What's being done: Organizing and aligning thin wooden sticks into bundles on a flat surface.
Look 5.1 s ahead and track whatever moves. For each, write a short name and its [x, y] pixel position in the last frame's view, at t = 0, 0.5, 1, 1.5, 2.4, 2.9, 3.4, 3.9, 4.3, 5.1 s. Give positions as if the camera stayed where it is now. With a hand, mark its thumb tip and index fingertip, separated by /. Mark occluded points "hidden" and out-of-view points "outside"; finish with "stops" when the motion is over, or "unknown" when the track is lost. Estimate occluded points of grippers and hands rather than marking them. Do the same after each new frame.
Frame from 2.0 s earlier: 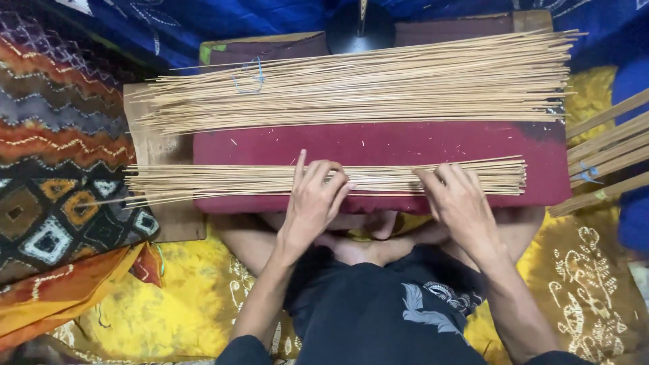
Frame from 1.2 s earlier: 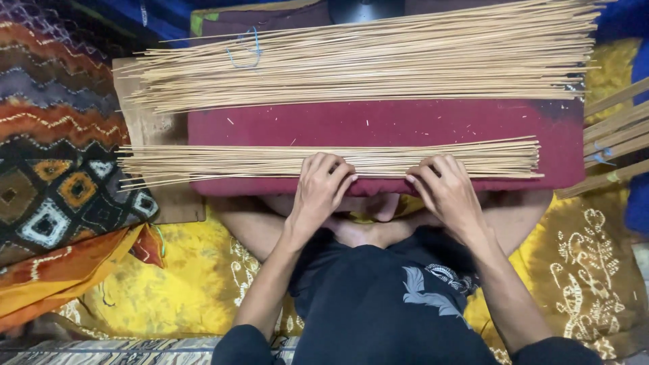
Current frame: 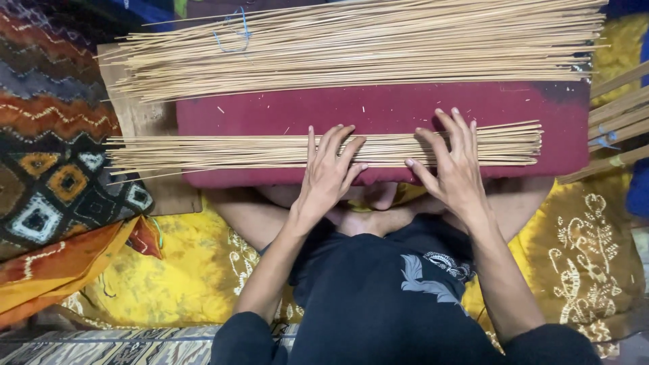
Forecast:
small bundle of thin wooden sticks: [324, 151] [324, 153] [325, 146] [335, 141] stops
thin wooden stick: hidden hidden hidden hidden [435, 85] [523, 121] [540, 149] [536, 166] [516, 160] [451, 160]
left hand: [366, 165]/[364, 137] [366, 168]/[362, 140] [371, 162]/[367, 130] [388, 77]/[383, 50] [403, 88]/[407, 81] [373, 124]/[374, 120] [386, 152]/[387, 146] [393, 165]/[396, 160] [383, 166]/[384, 162] [380, 168]/[379, 164]
right hand: [407, 160]/[417, 129] [416, 164]/[416, 137] [415, 164]/[417, 136] [419, 73]/[421, 63] [418, 94]/[416, 84] [460, 123]/[455, 115] [429, 153]/[432, 148] [424, 169]/[425, 164] [433, 169]/[435, 168] [443, 167]/[438, 164]

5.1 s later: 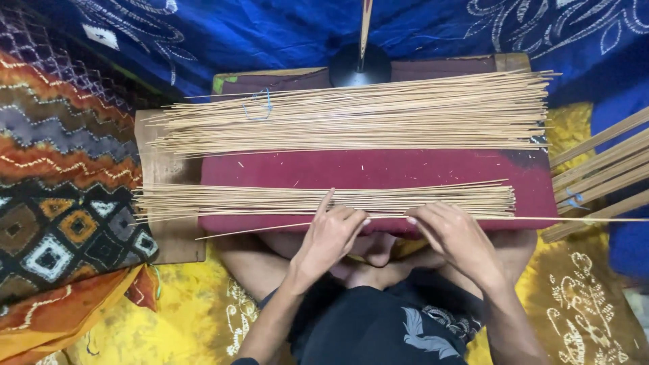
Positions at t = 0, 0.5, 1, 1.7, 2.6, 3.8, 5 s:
thin wooden stick: [421, 216] [390, 214] [299, 225] [276, 222] [324, 221] [336, 217] hidden
left hand: [363, 223]/[362, 220] [357, 219]/[356, 216] [376, 223]/[373, 222] [374, 219]/[368, 218] [374, 224]/[369, 223] [364, 218]/[361, 216] [361, 220]/[363, 198]
right hand: [415, 221]/[411, 220] [424, 219]/[420, 215] [402, 224]/[397, 222] [420, 219]/[413, 214] [400, 226]/[402, 228] [403, 220]/[405, 219] [401, 225]/[390, 199]

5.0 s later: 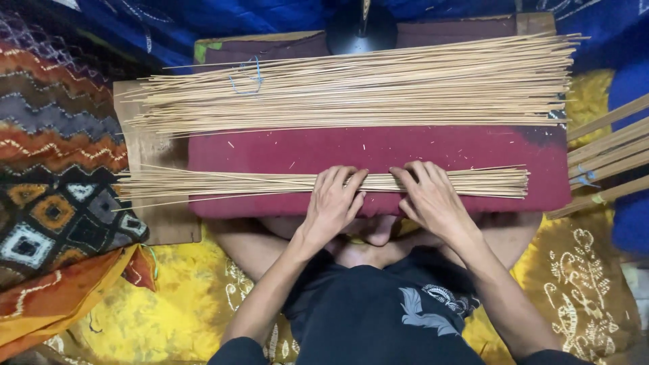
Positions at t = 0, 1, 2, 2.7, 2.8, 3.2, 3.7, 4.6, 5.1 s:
thin wooden stick: hidden hidden hidden [376, 132] [395, 129] [416, 132] [478, 164] [496, 191] [488, 189]
left hand: [364, 194]/[367, 171] [381, 195]/[373, 159] [367, 144]/[363, 126] [370, 130]/[364, 123] [368, 129]/[363, 128] [356, 132]/[352, 132] [379, 168]/[377, 165] [362, 189]/[362, 185] [373, 199]/[373, 196]
right hand: [407, 199]/[396, 172] [392, 194]/[402, 157] [398, 147]/[400, 135] [402, 131]/[407, 128] [407, 132]/[410, 129] [423, 138]/[422, 136] [395, 173]/[405, 172] [420, 193]/[429, 195] [410, 198]/[412, 197]

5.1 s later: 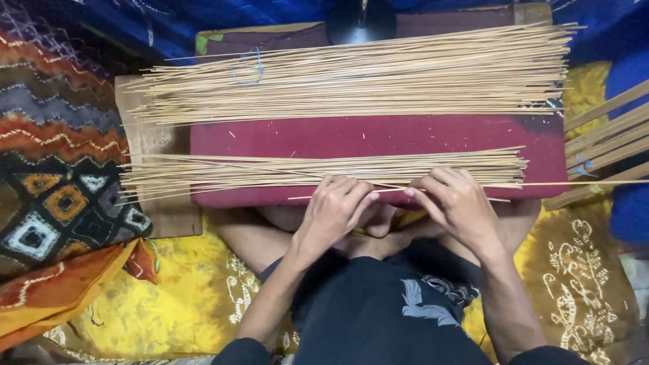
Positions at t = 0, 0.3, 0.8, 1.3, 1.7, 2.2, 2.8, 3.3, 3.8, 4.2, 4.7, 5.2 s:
small bundle of thin wooden sticks: [324, 171] [324, 171] [324, 171] [324, 171] [324, 171] [324, 171] [324, 171] [324, 171] [322, 170] [322, 180] [324, 190] [322, 195]
thin wooden stick: [487, 185] [460, 180] [453, 185] [403, 174] [348, 172] [280, 166] [234, 166] [240, 168] hidden hidden hidden hidden
left hand: [374, 194]/[374, 191] [359, 185]/[359, 181] [384, 192]/[381, 189] [358, 176]/[356, 174] [370, 176]/[370, 172] [357, 171]/[356, 167] [363, 172]/[362, 169] [361, 174]/[361, 170] [362, 192]/[362, 161] [357, 191]/[358, 176] [357, 199]/[354, 189] [363, 203]/[358, 195]
right hand: [411, 193]/[412, 192] [426, 184]/[426, 179] [404, 194]/[402, 190] [433, 180]/[430, 175] [423, 178]/[421, 173] [435, 174]/[434, 168] [430, 176]/[428, 170] [430, 173]/[427, 170] [424, 199]/[425, 162] [420, 198]/[422, 178] [408, 205]/[418, 190] [416, 212]/[419, 193]

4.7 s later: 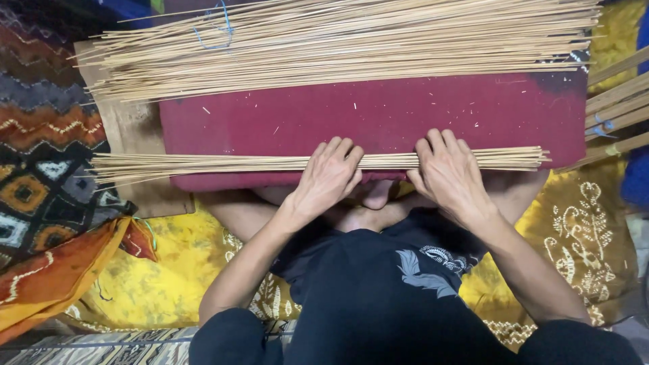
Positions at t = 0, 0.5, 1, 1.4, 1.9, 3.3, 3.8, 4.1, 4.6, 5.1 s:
small bundle of thin wooden sticks: [320, 162] [319, 168] [299, 171] [303, 173] [287, 161] [291, 161] [299, 164] [310, 161] [301, 156] [313, 140]
left hand: [358, 170]/[354, 160] [365, 173]/[359, 165] [370, 171]/[368, 162] [379, 171]/[378, 165] [388, 164]/[391, 160] [383, 166]/[384, 159] [395, 162]/[392, 162] [398, 165]/[401, 162] [396, 161]/[399, 155] [375, 152]/[375, 136]
right hand: [414, 173]/[426, 156] [424, 180]/[428, 160] [459, 173]/[462, 152] [537, 172]/[490, 110] [462, 178]/[473, 145] [505, 180]/[505, 150] [610, 173]/[569, 91] [565, 178]/[513, 95] [438, 155]/[466, 158] [472, 129]/[489, 140]

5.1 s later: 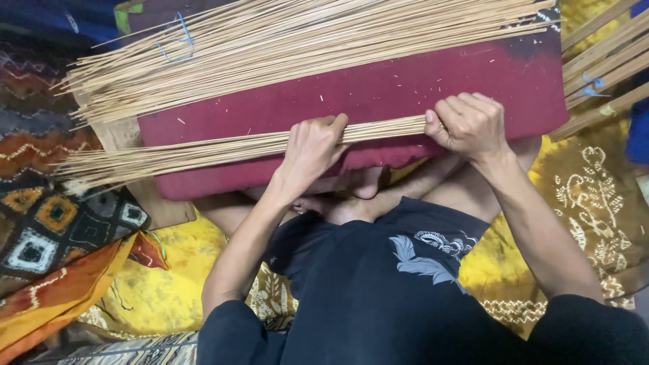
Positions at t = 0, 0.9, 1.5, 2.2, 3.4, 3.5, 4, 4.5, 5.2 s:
small bundle of thin wooden sticks: [272, 143] [256, 150] [250, 148] [261, 143] stops
thin wooden stick: hidden hidden hidden [258, 160] [260, 165] [261, 164] [260, 162] [263, 163] [250, 184]
thin wooden stick: hidden hidden hidden hidden [263, 158] [264, 157] [263, 157] [268, 159] [276, 161]
left hand: [340, 147]/[335, 131] [352, 150]/[348, 123] [354, 147]/[345, 115] [357, 140]/[356, 125] [353, 142]/[353, 145] [351, 141]/[352, 144] [353, 140]/[351, 142] [360, 138]/[352, 143] [353, 137]/[350, 138]
right hand: [430, 113]/[452, 122] [429, 132]/[426, 110] [432, 122]/[428, 113] [456, 134]/[457, 126] [440, 139]/[438, 132] [442, 138]/[441, 132] [443, 130]/[446, 124] [447, 132]/[454, 132] [433, 164]/[435, 152]

